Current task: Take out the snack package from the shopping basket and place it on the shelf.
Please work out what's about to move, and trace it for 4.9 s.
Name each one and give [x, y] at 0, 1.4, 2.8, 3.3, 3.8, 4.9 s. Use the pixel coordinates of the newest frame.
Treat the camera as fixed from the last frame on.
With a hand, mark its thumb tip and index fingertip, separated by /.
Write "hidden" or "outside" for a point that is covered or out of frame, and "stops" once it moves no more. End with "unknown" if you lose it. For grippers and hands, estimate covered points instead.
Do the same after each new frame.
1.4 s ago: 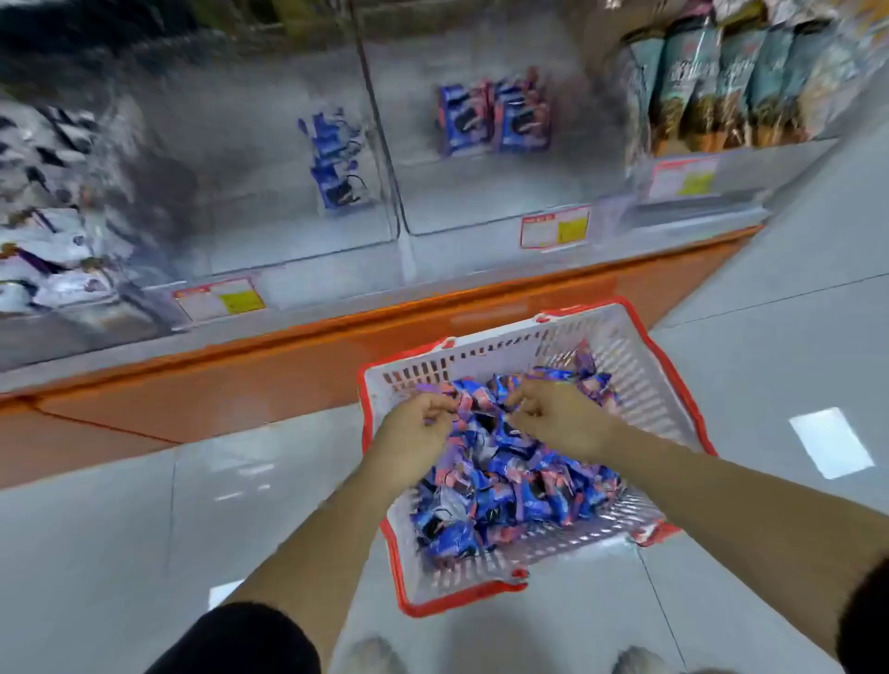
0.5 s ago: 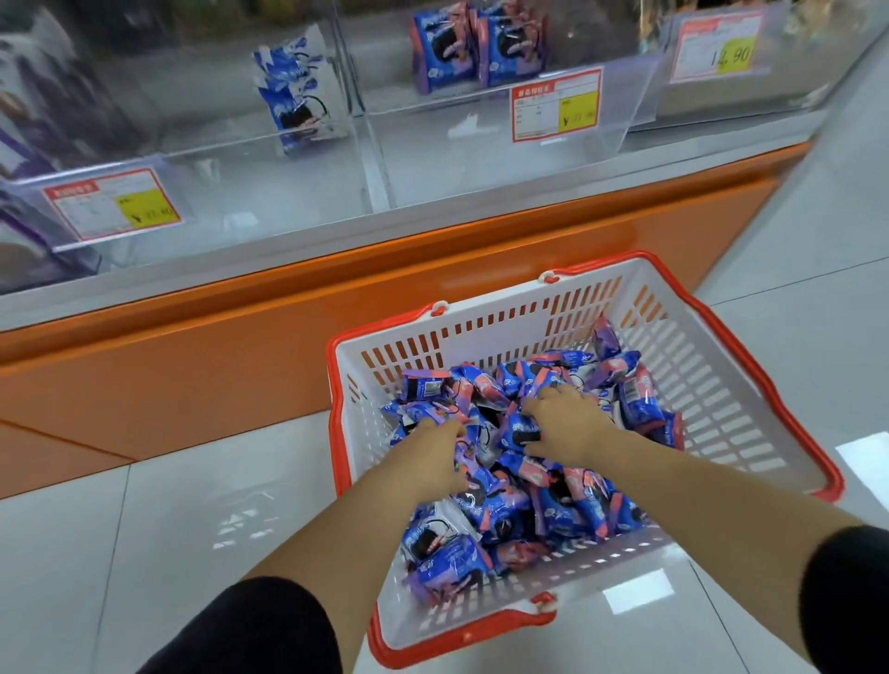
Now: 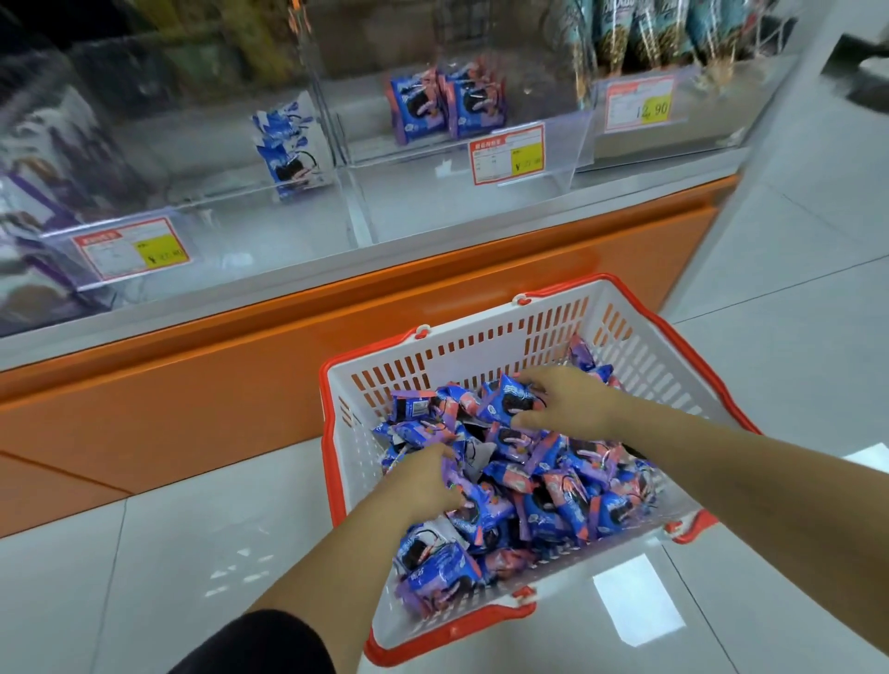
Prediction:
blue and pink cookie packet: [511, 400] outside [473, 111] [472, 104] [490, 97] [490, 97]
left hand: [463, 500]/[454, 449] [564, 43]/outside [466, 158]/[467, 155] [470, 163]/[481, 143] [468, 99]/[488, 72] [546, 318]/[545, 307]
right hand: [509, 423]/[512, 384] [607, 12]/outside [503, 112]/[486, 99] [495, 135]/[491, 119] [533, 104]/[511, 96] [558, 344]/[566, 335]

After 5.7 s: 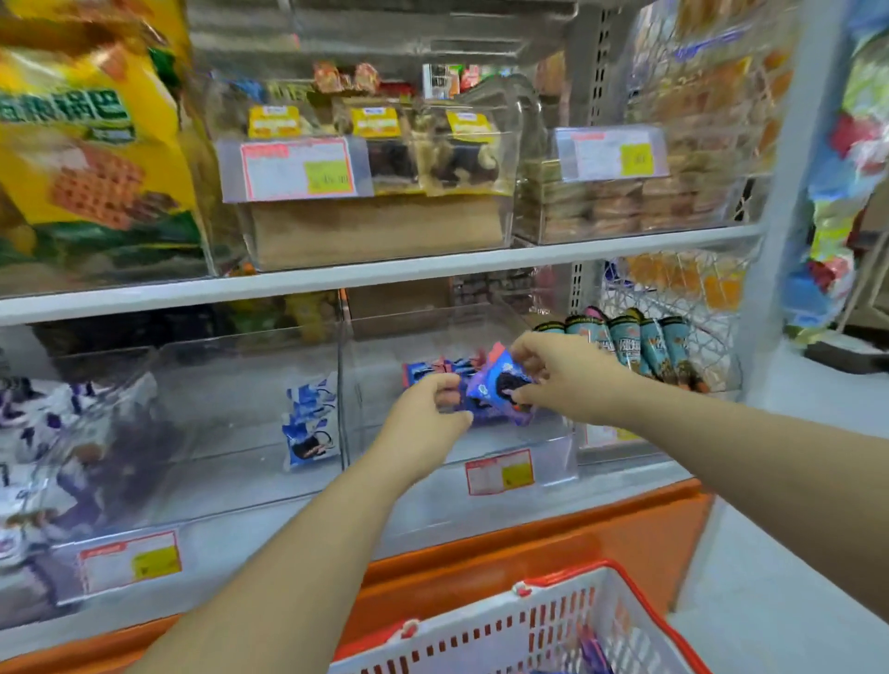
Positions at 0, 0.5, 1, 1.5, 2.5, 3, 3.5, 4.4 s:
blue and pink cookie packet: [497, 385] [491, 418] stops
blue and pink cookie packet: hidden hidden hidden hidden outside [533, 546] [496, 392] [496, 432]
left hand: [470, 416]/[462, 382] [472, 444]/[473, 444] [476, 450]/[477, 439] [529, 596]/[549, 593] outside [536, 563]/[537, 516] [488, 401]/[479, 384] [485, 428]/[472, 397]
right hand: [511, 396]/[506, 363] [505, 406]/[483, 393] [512, 406]/[492, 394] [589, 618]/[576, 606] outside [551, 559]/[524, 525] [549, 420]/[533, 388] [543, 429]/[537, 423]

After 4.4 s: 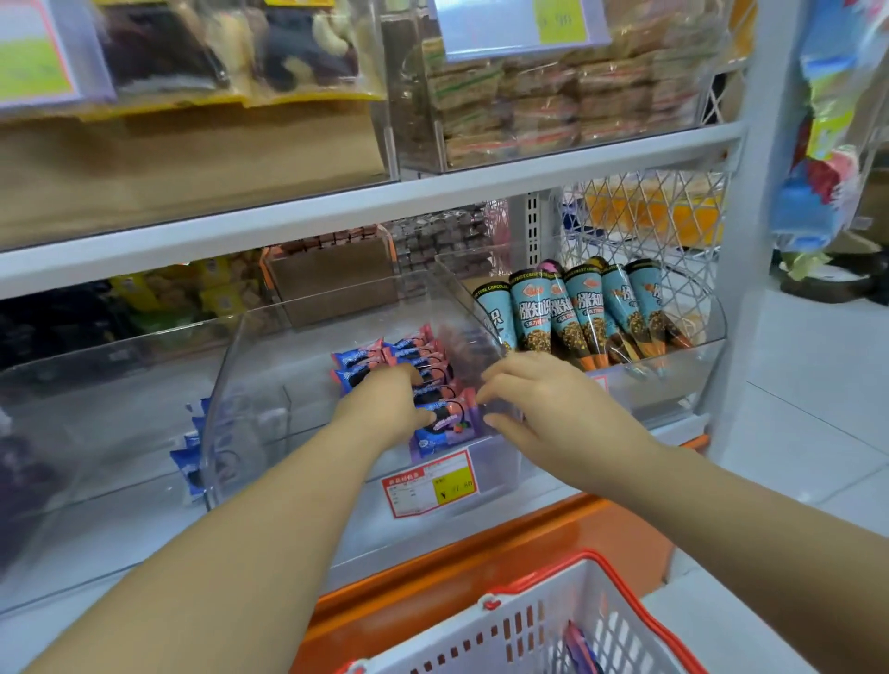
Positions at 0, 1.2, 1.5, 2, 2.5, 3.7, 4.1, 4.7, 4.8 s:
blue and pink cookie packet: hidden outside outside [488, 549] [421, 359] [458, 423] [456, 424] [434, 425] [434, 425]
left hand: [431, 418]/[415, 382] outside outside [520, 556]/[500, 504] [413, 371]/[399, 342] [451, 450]/[421, 399] [453, 446]/[421, 388] outside outside
right hand: [486, 418]/[480, 410] outside outside [508, 539]/[530, 543] [478, 324]/[477, 324] [496, 403]/[473, 351] [491, 401]/[475, 351] outside outside

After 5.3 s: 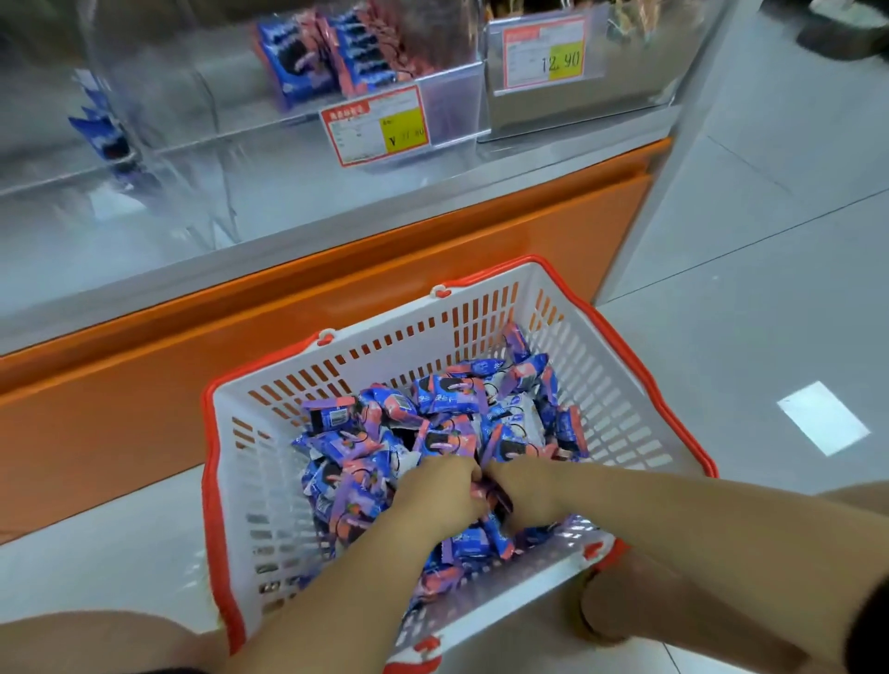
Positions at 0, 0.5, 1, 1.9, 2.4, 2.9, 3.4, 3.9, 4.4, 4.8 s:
blue and pink cookie packet: [495, 503] [481, 356] outside [414, 91] [404, 100] [425, 156] stops
blue and pink cookie packet: hidden hidden hidden hidden hidden [517, 463] [503, 452] [475, 340] outside [405, 55]
left hand: [486, 501]/[479, 483] [482, 360]/[471, 331] [407, 45]/outside [391, 124]/[397, 112] [417, 95]/[385, 82] [484, 386]/[483, 385] [465, 493]/[466, 478] [481, 375]/[469, 316] [373, 8]/outside [403, 63]/[400, 34]
right hand: [504, 535]/[495, 499] [468, 392]/[482, 363] [409, 21]/[422, 44] [442, 53]/[420, 32] [466, 64]/[443, 41] [533, 392]/[520, 384] [510, 472]/[518, 430] [490, 356]/[504, 342] outside [477, 41]/outside

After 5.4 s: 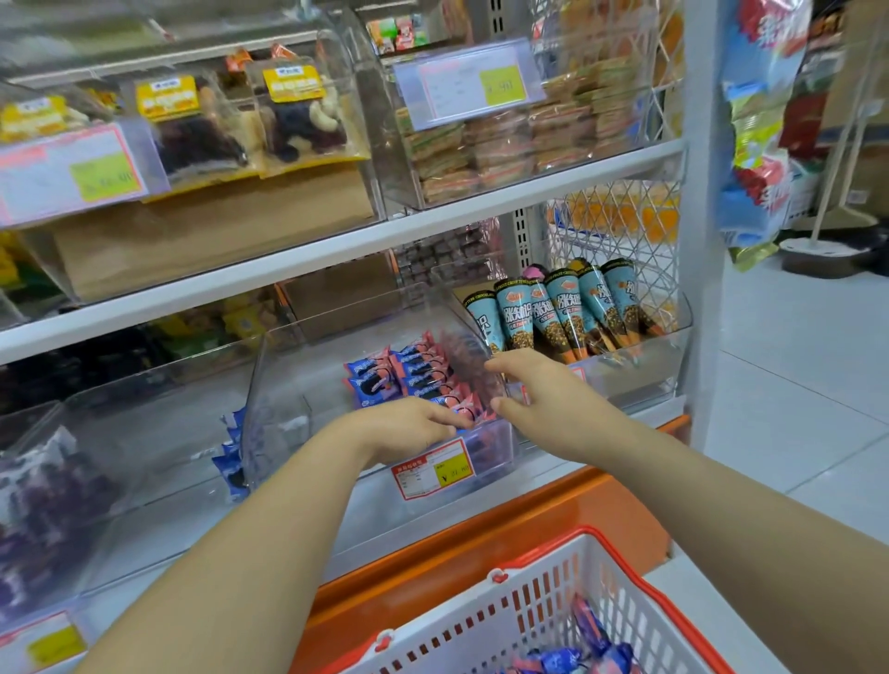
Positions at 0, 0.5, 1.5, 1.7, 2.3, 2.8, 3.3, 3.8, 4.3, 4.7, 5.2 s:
blue and pink cookie packet: [467, 416] [469, 415] [470, 419] [463, 422] [442, 430] stops
blue and pink cookie packet: hidden hidden hidden hidden hidden outside outside [404, 465] [366, 391] [380, 397] [386, 388]
left hand: [455, 427]/[474, 427] [455, 437]/[464, 438] [471, 401]/[486, 425] [481, 441]/[496, 426] outside outside outside [419, 492]/[411, 428] [351, 410]/[351, 383] [369, 408]/[366, 389] [379, 401]/[367, 372]
right hand: [491, 399]/[483, 359] [490, 403]/[483, 363] [517, 411]/[485, 383] [544, 458]/[515, 428] outside outside outside [430, 476]/[422, 442] [451, 381]/[439, 359] [462, 406]/[459, 388] [456, 404]/[457, 392]

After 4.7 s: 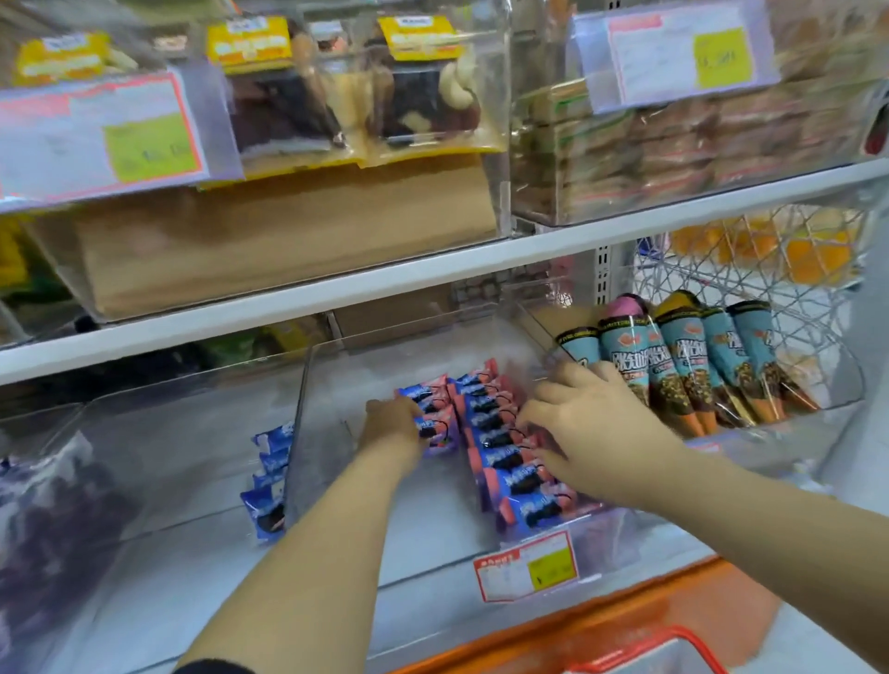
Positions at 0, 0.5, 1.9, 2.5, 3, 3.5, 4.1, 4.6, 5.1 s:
blue and pink cookie packet: hidden hidden outside outside outside outside [399, 427] [433, 443] [438, 436]
left hand: [418, 443]/[414, 419] [430, 435]/[417, 398] outside outside outside [401, 646]/[415, 673] [333, 444]/[346, 422] [343, 455]/[363, 420] [340, 458]/[361, 428]
right hand: [546, 468]/[541, 442] [540, 465]/[538, 447] outside outside outside [546, 670]/outside [398, 450]/[406, 409] [443, 454]/[434, 432] [458, 440]/[433, 420]

